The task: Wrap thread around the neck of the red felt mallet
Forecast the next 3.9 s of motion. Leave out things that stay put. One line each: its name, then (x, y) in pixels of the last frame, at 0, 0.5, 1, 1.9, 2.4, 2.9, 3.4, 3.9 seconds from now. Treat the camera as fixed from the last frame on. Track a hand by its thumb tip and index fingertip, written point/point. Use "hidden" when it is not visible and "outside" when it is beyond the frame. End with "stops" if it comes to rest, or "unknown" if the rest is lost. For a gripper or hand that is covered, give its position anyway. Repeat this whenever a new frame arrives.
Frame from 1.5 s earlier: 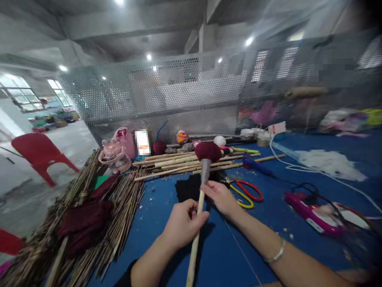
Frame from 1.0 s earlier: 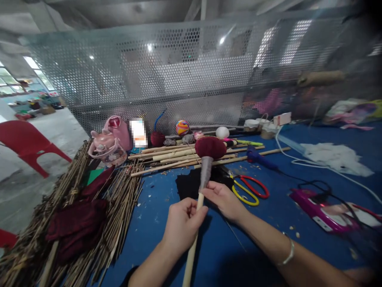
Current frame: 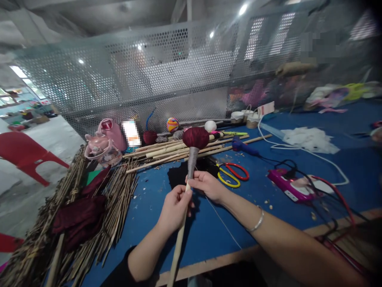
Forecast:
left hand: (192, 190)/(192, 194) (190, 186)/(193, 193) (192, 190)/(186, 181) (190, 186)/(191, 183) (190, 185)/(193, 191) (191, 186)/(193, 191) (192, 187)/(190, 193) (194, 189)/(191, 195)

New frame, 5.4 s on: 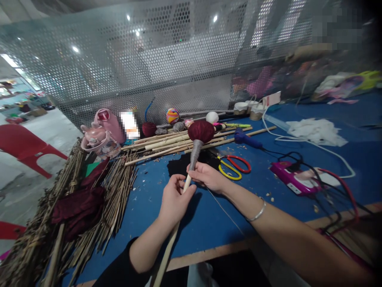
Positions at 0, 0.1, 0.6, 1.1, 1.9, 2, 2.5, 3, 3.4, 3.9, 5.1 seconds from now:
red felt mallet with wooden handle: (187, 185) (186, 185) (186, 186) (186, 185) (184, 185) (184, 185) (183, 190) (184, 191) (185, 190) (182, 194) (183, 193)
thin grey thread: (225, 212) (225, 212) (224, 212) (225, 212) (226, 212) (226, 212) (227, 214) (226, 214) (224, 213) (228, 220) (223, 214)
left hand: (194, 184)/(188, 182) (194, 183)/(188, 184) (194, 184)/(187, 181) (190, 180)/(190, 179) (190, 183)/(186, 176) (191, 183)/(185, 177) (185, 182)/(189, 176) (187, 179)/(184, 169) (176, 173)/(171, 175) (190, 180)/(185, 188) (173, 160)/(182, 162)
right hand: (187, 173)/(189, 172) (188, 172)/(188, 171) (187, 173)/(188, 172) (190, 172)/(187, 171) (187, 175)/(186, 175) (187, 176)/(186, 176) (187, 181)/(182, 180) (187, 181)/(184, 179) (187, 178)/(187, 177) (187, 179)/(184, 178) (182, 172)/(181, 172)

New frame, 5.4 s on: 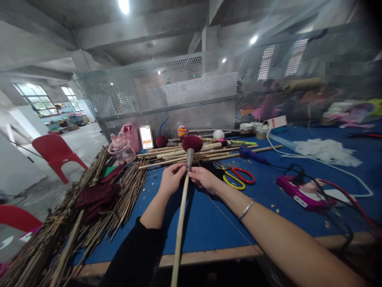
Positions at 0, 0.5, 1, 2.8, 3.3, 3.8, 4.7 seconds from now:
red felt mallet with wooden handle: (184, 191) (188, 194) (190, 189) (188, 196) (186, 194) (185, 202) (186, 186)
thin grey thread: (224, 215) (227, 219) (227, 215) (230, 220) (230, 219) stops
left hand: (185, 167)/(187, 165) (188, 173)/(190, 175) (176, 164)/(176, 175) unknown

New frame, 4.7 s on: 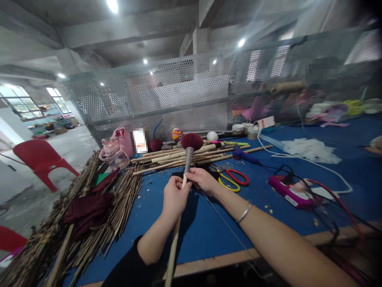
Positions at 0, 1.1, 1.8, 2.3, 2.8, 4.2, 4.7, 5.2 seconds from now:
red felt mallet with wooden handle: (182, 193) (179, 199) (177, 197) (160, 205) (161, 200) (165, 202) (163, 205) (175, 199)
thin grey thread: (226, 222) (225, 223) (224, 222) (209, 229) (190, 237) hidden hidden (195, 240)
left hand: (191, 181)/(184, 184) (189, 180)/(185, 186) (187, 178)/(185, 174) (169, 172)/(169, 169) (168, 173)/(167, 169) (171, 177)/(168, 172) (171, 178)/(170, 172) (183, 185)/(184, 175)

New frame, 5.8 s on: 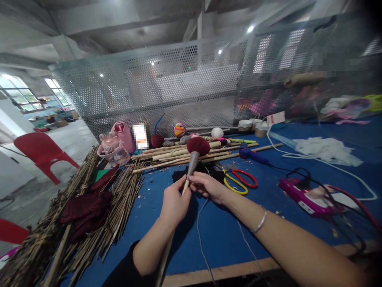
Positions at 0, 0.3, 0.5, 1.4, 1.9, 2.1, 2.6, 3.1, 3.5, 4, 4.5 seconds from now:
red felt mallet with wooden handle: (184, 193) (182, 192) (185, 191) (189, 186) (191, 181) (190, 179) (184, 191) (188, 190) (189, 192) (190, 191) (189, 196)
thin grey thread: (199, 235) (205, 231) (205, 236) (210, 229) (206, 208) (204, 201) (207, 229) (210, 229) (211, 232) stops
left hand: (188, 188)/(187, 176) (188, 183)/(187, 181) (192, 182)/(190, 182) (192, 183)/(192, 185) (195, 186)/(191, 189) (192, 183)/(194, 189) (192, 184)/(186, 190) (195, 182)/(190, 187) (194, 183)/(193, 190) (191, 181)/(196, 190) (191, 186)/(195, 193)

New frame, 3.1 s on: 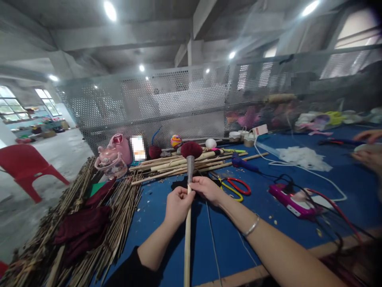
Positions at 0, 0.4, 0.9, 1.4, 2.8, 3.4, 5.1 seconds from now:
red felt mallet with wooden handle: (189, 199) (190, 201) (191, 200) (190, 204) (187, 204) (188, 211) (182, 216)
thin grey thread: (213, 236) (214, 239) (214, 238) (213, 241) (217, 241) (218, 248) (219, 251)
left hand: (195, 191)/(190, 196) (195, 192)/(194, 199) (192, 190)/(196, 199) (192, 194)/(196, 202) (191, 194)/(192, 201) (192, 202)/(193, 205) (194, 167)/(190, 171)
right hand: (188, 184)/(191, 188) (189, 189)/(190, 190) (191, 188)/(190, 190) (189, 191)/(187, 192) (188, 192)/(190, 193) (187, 194)/(187, 194) (178, 204)/(183, 202)

